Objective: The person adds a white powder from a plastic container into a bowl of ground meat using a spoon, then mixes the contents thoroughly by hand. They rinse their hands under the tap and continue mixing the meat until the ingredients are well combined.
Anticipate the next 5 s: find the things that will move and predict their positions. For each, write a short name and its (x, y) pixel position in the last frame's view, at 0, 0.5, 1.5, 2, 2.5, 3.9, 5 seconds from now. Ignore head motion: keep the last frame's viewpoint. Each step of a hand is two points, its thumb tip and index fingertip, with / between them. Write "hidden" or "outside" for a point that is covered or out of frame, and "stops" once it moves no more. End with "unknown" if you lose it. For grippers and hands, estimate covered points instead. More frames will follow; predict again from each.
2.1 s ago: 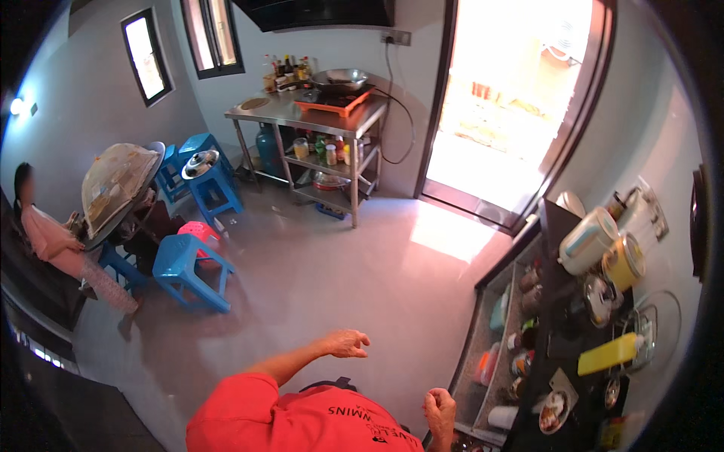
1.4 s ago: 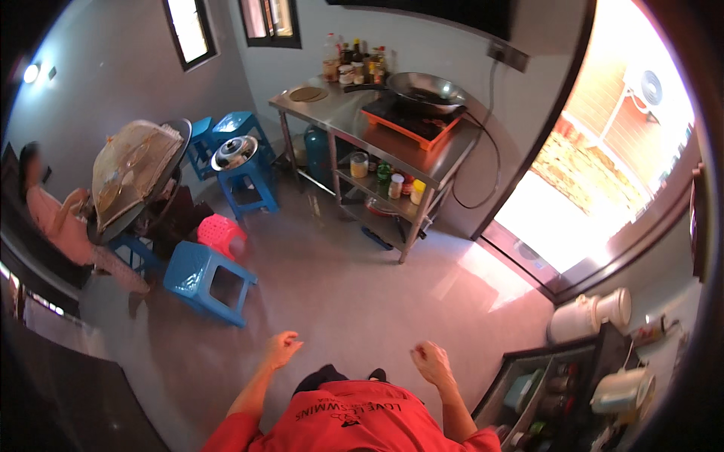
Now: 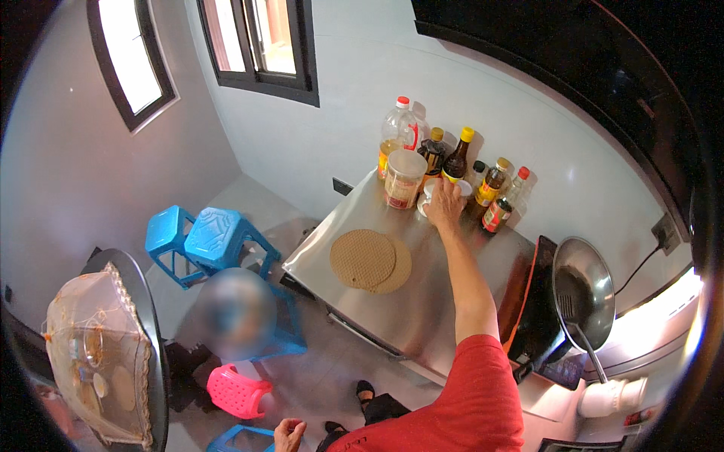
clear plastic jar of white powder: (429, 203) (429, 218) outside outside hidden hidden hidden
round white jar lid: (433, 189) (434, 203) outside hidden hidden hidden hidden
left hand: (303, 426)/(299, 422) (303, 411)/(299, 407) outside/(378, 436) outside unknown
right hand: (430, 202)/(440, 184) (426, 218)/(436, 193) outside unknown

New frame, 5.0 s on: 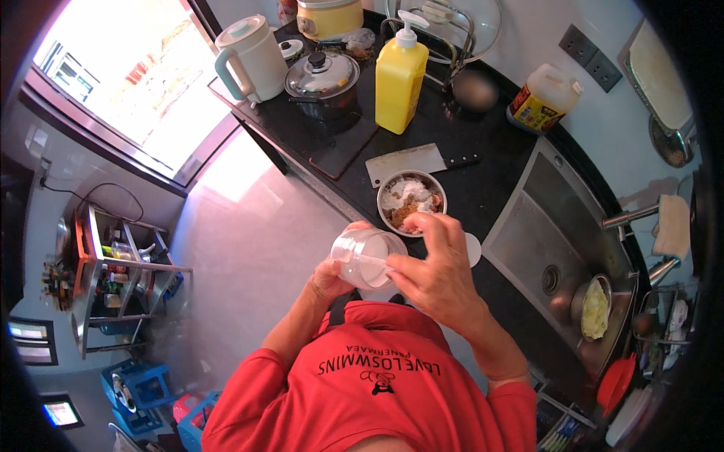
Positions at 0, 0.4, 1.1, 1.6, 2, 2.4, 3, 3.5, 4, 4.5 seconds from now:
clear plastic jar of white powder: (364, 257) (360, 252) (353, 232) (353, 234) (353, 239) (362, 239) (360, 239) (364, 241) (367, 248) (374, 266)
small white plastic spoon: (377, 262) (374, 249) (384, 236) (444, 202) (447, 209) (455, 203) (453, 202) (449, 205) (386, 252) hidden
left hand: (335, 265)/(367, 226) (341, 263)/(364, 223) (328, 237)/(355, 207) (326, 238)/(349, 211) (324, 244)/(349, 217) (333, 242)/(357, 217) (329, 240)/(359, 220) (333, 242)/(362, 222) (334, 247)/(368, 229) (343, 264)/(381, 241)
right hand: (398, 275)/(399, 260) (398, 257)/(401, 251) (406, 245)/(405, 252) (461, 216)/(457, 222) (466, 219)/(462, 224) (469, 218)/(465, 222) (467, 218)/(463, 223) (463, 226)/(462, 227) (410, 255)/(410, 250) (391, 268)/(395, 264)

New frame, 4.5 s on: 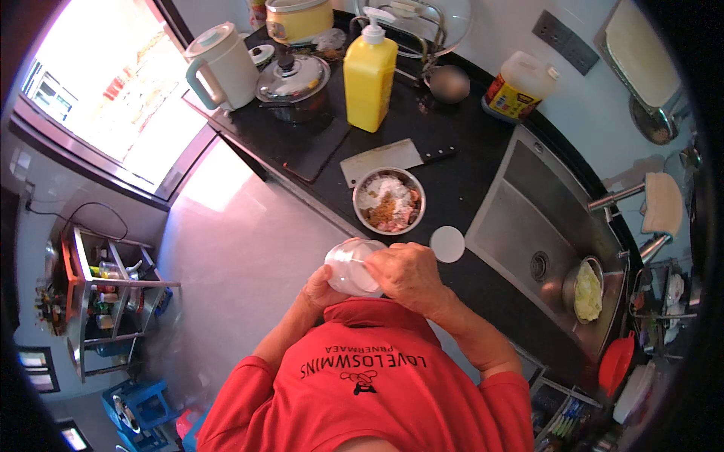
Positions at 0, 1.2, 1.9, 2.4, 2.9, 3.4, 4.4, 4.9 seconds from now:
clear plastic jar of white powder: (354, 267) (299, 333) (185, 381) (138, 363) (126, 399) (114, 405) (76, 374) (69, 366)
round white jar lid: (447, 244) (302, 334) (160, 390) (118, 364) (109, 401) (99, 404) (66, 373) (59, 366)
left hand: (322, 268)/(360, 241) (280, 324)/(313, 301) (180, 356)/(195, 352) (139, 360)/(140, 348) (131, 403)/(129, 388) (119, 412)/(118, 398) (78, 376)/(79, 366) (71, 366)/(72, 356)
right hand: (370, 268)/(374, 263) (329, 344)/(278, 318) (174, 377)/(162, 393) (131, 363)/(116, 359) (120, 398)/(109, 400) (109, 407)/(99, 400) (72, 374)/(66, 366) (66, 369)/(59, 362)

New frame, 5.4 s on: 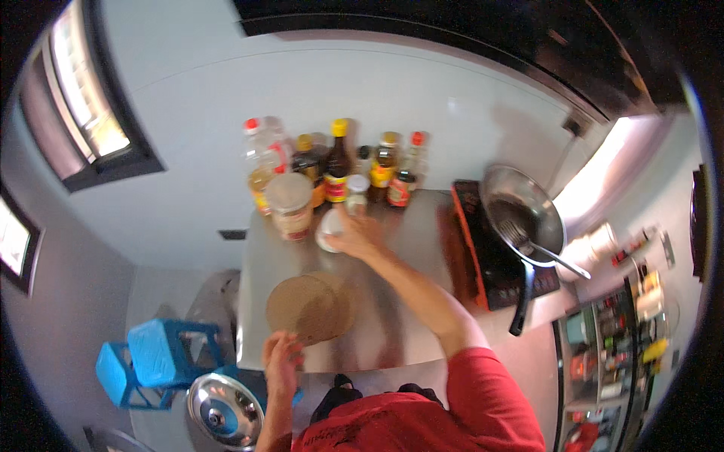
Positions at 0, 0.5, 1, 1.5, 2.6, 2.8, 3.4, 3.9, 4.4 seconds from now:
steel bowl of ground meat: hidden hidden (640, 382) (640, 382) (640, 382) (640, 382) (640, 385) (645, 400) hidden
left hand: (281, 339)/(283, 333) (295, 351)/(297, 343) (486, 377)/(480, 389) (558, 405)/(553, 405) (621, 401)/(619, 398) (630, 390)/(628, 386) (636, 382)/(635, 376) (645, 396)/(641, 398) unknown
right hand: (332, 239)/(343, 206) (334, 275)/(337, 251) (508, 404)/(510, 401) (566, 434)/(566, 432) (598, 439)/(595, 440) (632, 401)/(630, 401) (635, 392)/(632, 395) unknown

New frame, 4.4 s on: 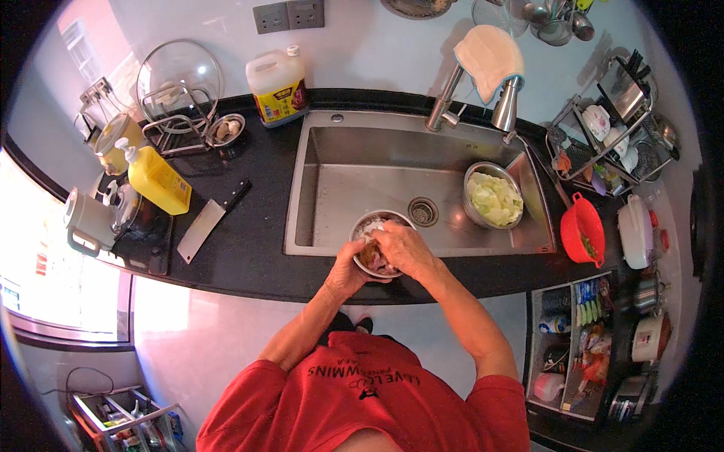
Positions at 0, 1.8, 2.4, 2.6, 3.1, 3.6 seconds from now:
steel bowl of ground meat: (382, 244) (394, 216) (390, 220) (394, 226) (381, 209) (374, 212)
left hand: (360, 240)/(380, 236) (354, 202)/(386, 202) (360, 207)/(387, 203) (361, 212)/(384, 210) (355, 197)/(378, 193) (347, 203)/(371, 197)
right hand: (383, 244)/(374, 234) (386, 221)/(383, 206) (398, 241)/(372, 225) (389, 244)/(373, 236) (384, 227)/(377, 215) (374, 223)/(371, 206)

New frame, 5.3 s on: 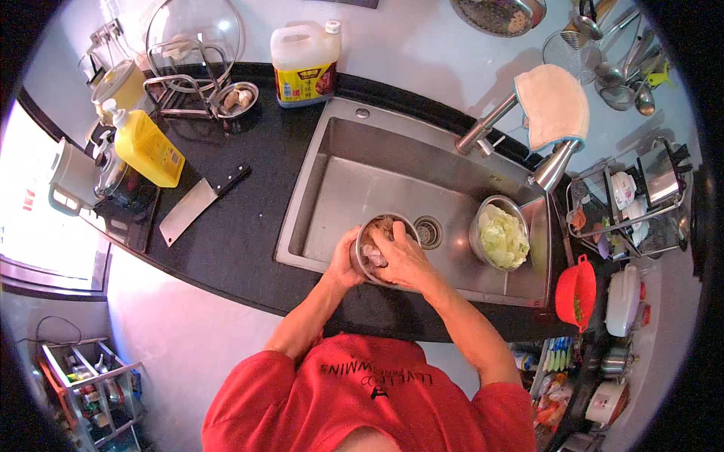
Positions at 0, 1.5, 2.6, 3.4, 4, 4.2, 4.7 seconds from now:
steel bowl of ground meat: (387, 250) (389, 247) (379, 237) (387, 245) stops
right hand: (376, 264)/(375, 228) (375, 251)/(375, 231) (374, 224)/(379, 225) (387, 242)/(389, 235) (400, 253)/(405, 245) (390, 248)/(388, 244) (392, 262)/(369, 247)

